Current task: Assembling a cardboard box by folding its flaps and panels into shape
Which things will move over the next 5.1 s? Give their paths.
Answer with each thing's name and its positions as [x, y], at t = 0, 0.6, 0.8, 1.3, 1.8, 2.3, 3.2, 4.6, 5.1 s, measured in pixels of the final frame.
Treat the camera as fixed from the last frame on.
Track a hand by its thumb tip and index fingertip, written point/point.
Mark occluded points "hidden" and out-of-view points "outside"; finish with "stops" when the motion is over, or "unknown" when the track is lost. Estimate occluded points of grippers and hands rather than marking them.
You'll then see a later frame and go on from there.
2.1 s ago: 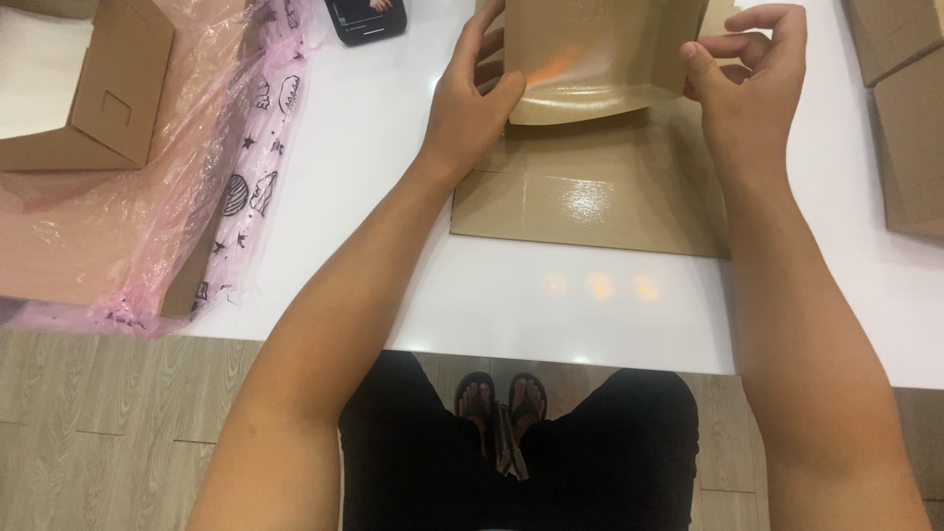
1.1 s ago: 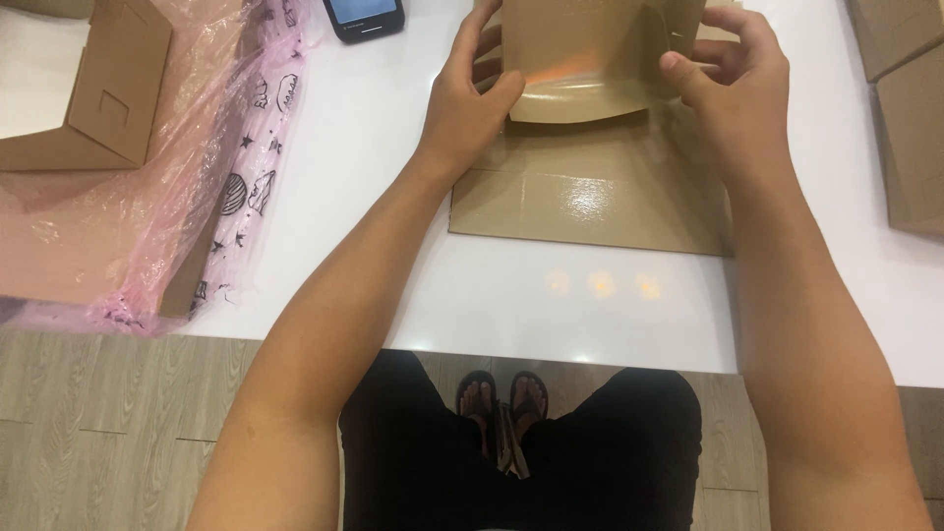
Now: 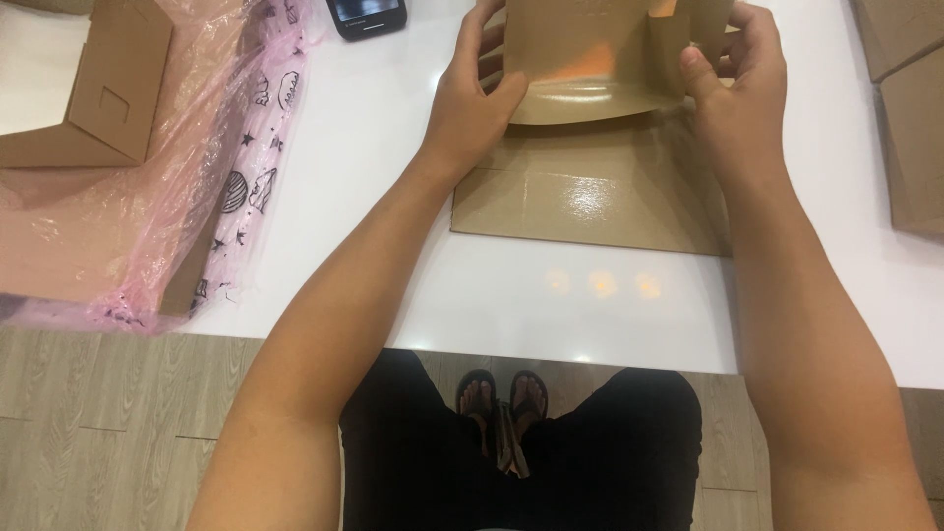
glossy brown cardboard box: [608, 55] [586, 58] [575, 59] [561, 60] [555, 62] [555, 63] [546, 60] stops
left hand: [513, 77]/outside [487, 55]/outside [492, 46]/outside [602, 129]/[607, 106] [591, 109]/[567, 16] [581, 101]/[599, 84] [596, 126]/[600, 106] [602, 127]/[601, 84] [599, 142]/[607, 86]
right hand: [691, 56]/[704, 17] [644, 79]/[684, 23] [635, 86]/[669, 31] [604, 118]/[642, 47] [619, 102]/[647, 33] [616, 104]/[641, 51] [602, 124]/[621, 62] [607, 103]/[649, 25] [595, 114]/[637, 66]

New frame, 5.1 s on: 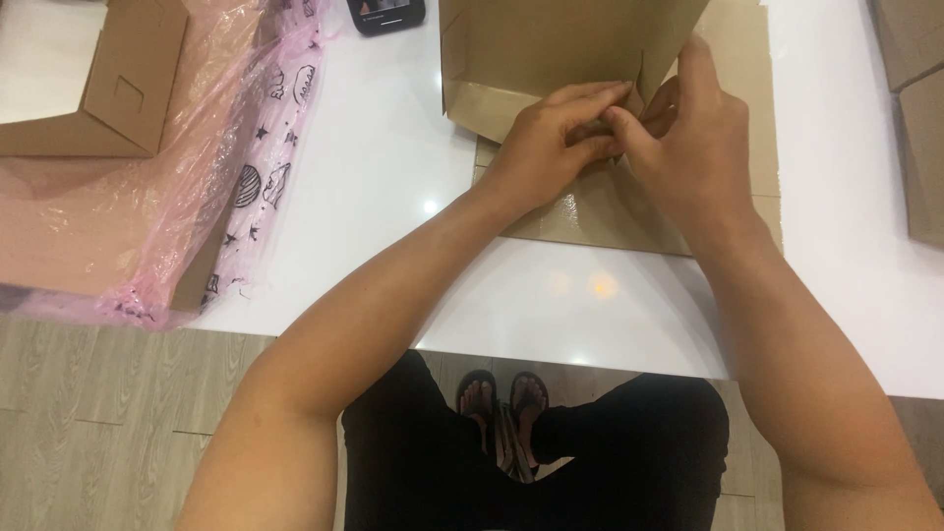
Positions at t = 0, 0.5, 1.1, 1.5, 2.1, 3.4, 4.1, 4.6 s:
glossy brown cardboard box: [563, 65] [572, 63] [552, 72] [594, 71] [614, 72] [627, 56] [618, 77] [617, 78]
left hand: [617, 144]/[627, 87] [587, 132]/[632, 81] [590, 107]/[623, 102] [604, 114]/[663, 105] [511, 92]/outside outside [380, 6]/outside [386, 6]/outside
right hand: [615, 116]/[660, 68] [632, 117]/[674, 33] [628, 128]/[659, 23] [650, 102]/[686, 51] [691, 104]/[693, 56] [700, 95]/[704, 36] [697, 98]/[697, 40] [696, 96]/[695, 40]

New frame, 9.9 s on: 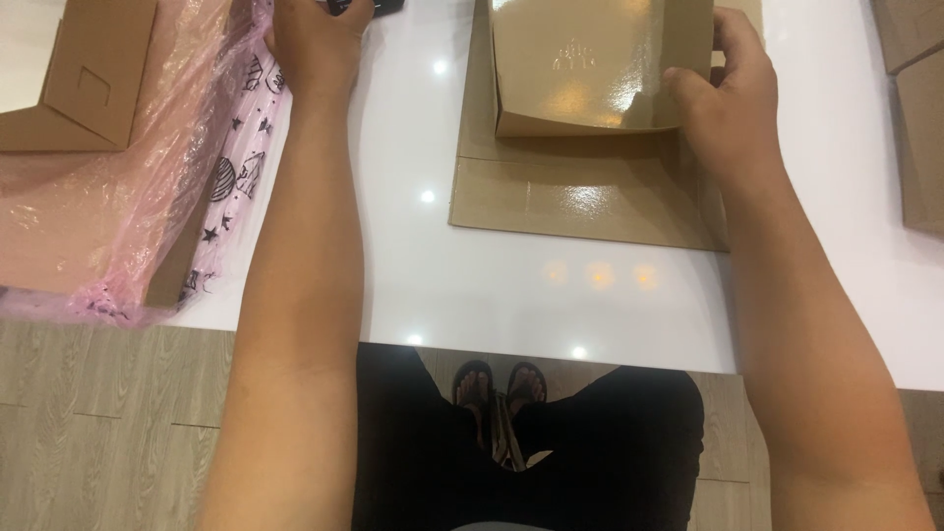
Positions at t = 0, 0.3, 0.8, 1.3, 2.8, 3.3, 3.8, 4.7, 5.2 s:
right hand: [681, 78]/[675, 27] [682, 80]/[673, 31] [681, 76]/[675, 22] [680, 76]/[673, 20] [683, 75]/[673, 29] [679, 76]/[674, 23] [681, 74]/[672, 28] [699, 78]/[684, 20] [700, 33]/[706, 38]

